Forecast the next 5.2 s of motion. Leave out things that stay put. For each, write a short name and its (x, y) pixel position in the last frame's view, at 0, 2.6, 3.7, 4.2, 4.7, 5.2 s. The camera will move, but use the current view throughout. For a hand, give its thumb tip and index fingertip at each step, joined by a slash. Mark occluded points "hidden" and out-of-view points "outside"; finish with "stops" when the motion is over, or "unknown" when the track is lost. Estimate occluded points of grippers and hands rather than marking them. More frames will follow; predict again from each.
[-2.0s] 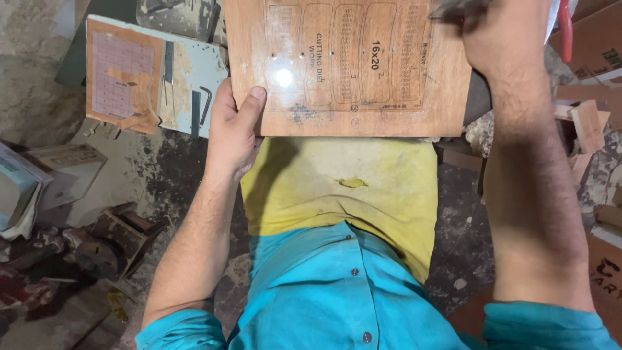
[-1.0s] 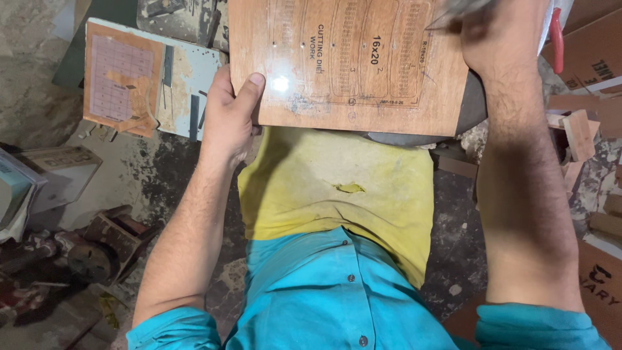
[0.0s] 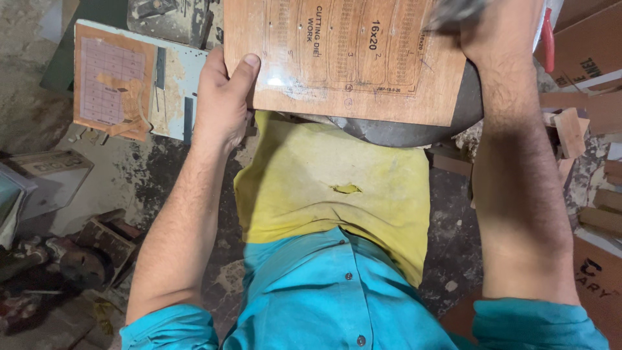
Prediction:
plywood board with printed cutting-die template: (346, 33) (344, 12) outside stops
left hand: (250, 59)/(250, 48) (246, 29)/(246, 23) (248, 1)/outside (245, 4)/(249, 1) (245, 20)/(247, 13) (245, 5)/(247, 2)
right hand: (481, 9)/(470, 3) (478, 12)/(472, 8) (470, 49)/(455, 42) (466, 49)/(447, 41) (465, 37)/(465, 9) (462, 46)/(446, 40)

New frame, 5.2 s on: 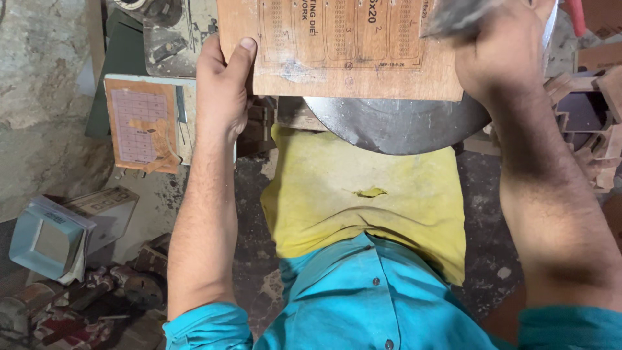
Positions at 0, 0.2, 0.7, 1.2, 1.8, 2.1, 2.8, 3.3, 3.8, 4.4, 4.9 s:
plywood board with printed cutting-die template: (342, 13) (342, 15) (344, 3) outside outside outside (330, 16) (326, 37) (332, 67) (349, 101) (349, 101)
left hand: (245, 41)/(247, 37) (247, 44)/(246, 34) (245, 27)/(247, 23) (245, 19)/(247, 14) (242, 23)/(246, 18) (241, 30)/(246, 23) (213, 18)/outside (248, 38)/outside (266, 96)/(245, 52) (295, 160)/(276, 124) (345, 71)/(344, 17)
right hand: (471, 36)/(452, 33) (476, 38)/(459, 30) (478, 31)/(465, 22) (479, 28)/(458, 23) (464, 24)/(459, 11) (439, 76)/(456, 22) (445, 62)/(443, 44) (457, 58)/(455, 54) (466, 38)/(458, 24) (469, 27)/(455, 12) (450, 15)/(446, 13)

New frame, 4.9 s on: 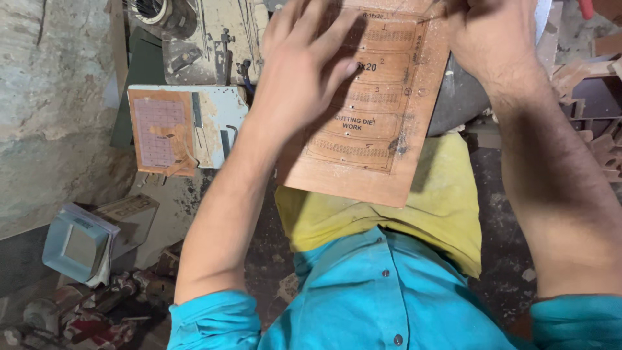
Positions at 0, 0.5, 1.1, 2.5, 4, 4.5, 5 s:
plywood board with printed cutting-die template: (358, 94) (359, 98) (358, 100) (370, 99) (379, 94) (387, 96) (395, 99)
left hand: (353, 63)/(349, 9) (367, 14)/outside (378, 29)/outside (383, 20)/(376, 14) (383, 13)/(375, 2) (392, 19)/(393, 9) (385, 24)/(390, 7)
right hand: (458, 3)/(453, 1) (441, 22)/(461, 14) (455, 30)/outside (464, 28)/(453, 19) (447, 17)/(449, 7) unknown

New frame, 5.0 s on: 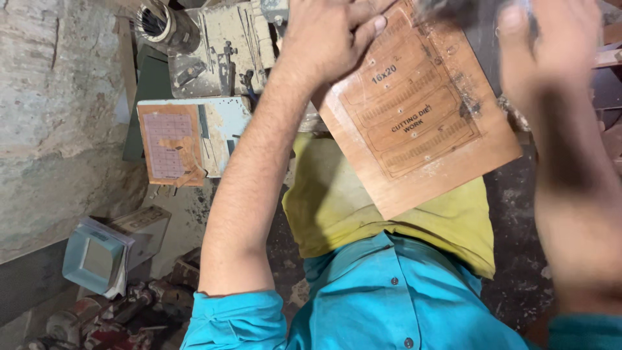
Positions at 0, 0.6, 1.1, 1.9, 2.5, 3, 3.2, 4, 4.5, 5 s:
plywood board with printed cutting-die template: (398, 95) (420, 95) (439, 87) (454, 77) (459, 70) (462, 69) (464, 66) (472, 61) (473, 59) (476, 56)
left hand: (383, 22)/(387, 5) (379, 38)/(375, 21) (380, 49)/(395, 13) (387, 58)/(391, 22) (391, 58)/(392, 19) (393, 54)/(396, 13) (395, 54)/(398, 16) (403, 51)/(402, 23) (404, 48)/(406, 14) (407, 45)/(407, 13)

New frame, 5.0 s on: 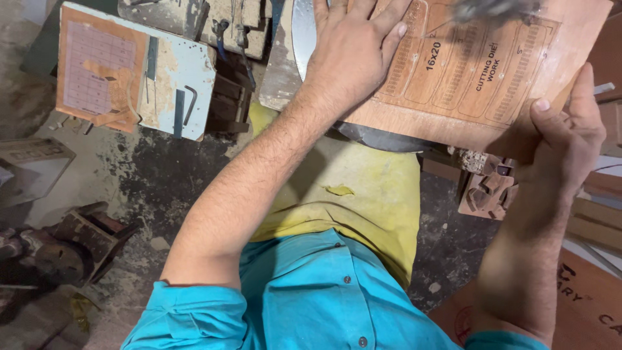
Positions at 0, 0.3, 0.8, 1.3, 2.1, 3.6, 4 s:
plywood board with printed cutting-die template: (460, 62) (466, 57) (465, 76) (470, 54) (495, 22) outside outside
left hand: (401, 26)/outside (407, 24)/outside (411, 35)/outside (405, 20)/outside outside outside outside
right hand: (538, 106)/(568, 50) (543, 103)/(577, 50) (536, 120)/(573, 78) (547, 105)/(578, 54) (591, 66)/outside outside outside

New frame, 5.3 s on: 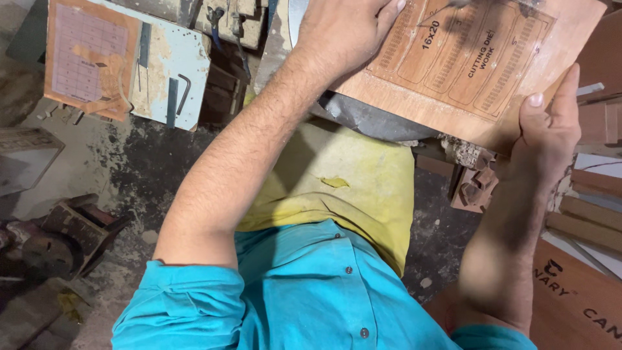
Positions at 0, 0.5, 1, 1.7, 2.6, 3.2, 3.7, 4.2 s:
plywood board with printed cutting-die template: (456, 46) (522, 57) (598, 106) (563, 22) (525, 58) (526, 52) hidden hidden
small cut-out plywood strip: hidden hidden hidden hidden (451, 37) (234, 59) (121, 71) hidden
right hand: (532, 97)/(564, 56) (618, 109)/outside outside outside/(584, 2) (611, 137)/(579, 135) (598, 139)/(573, 132) unknown

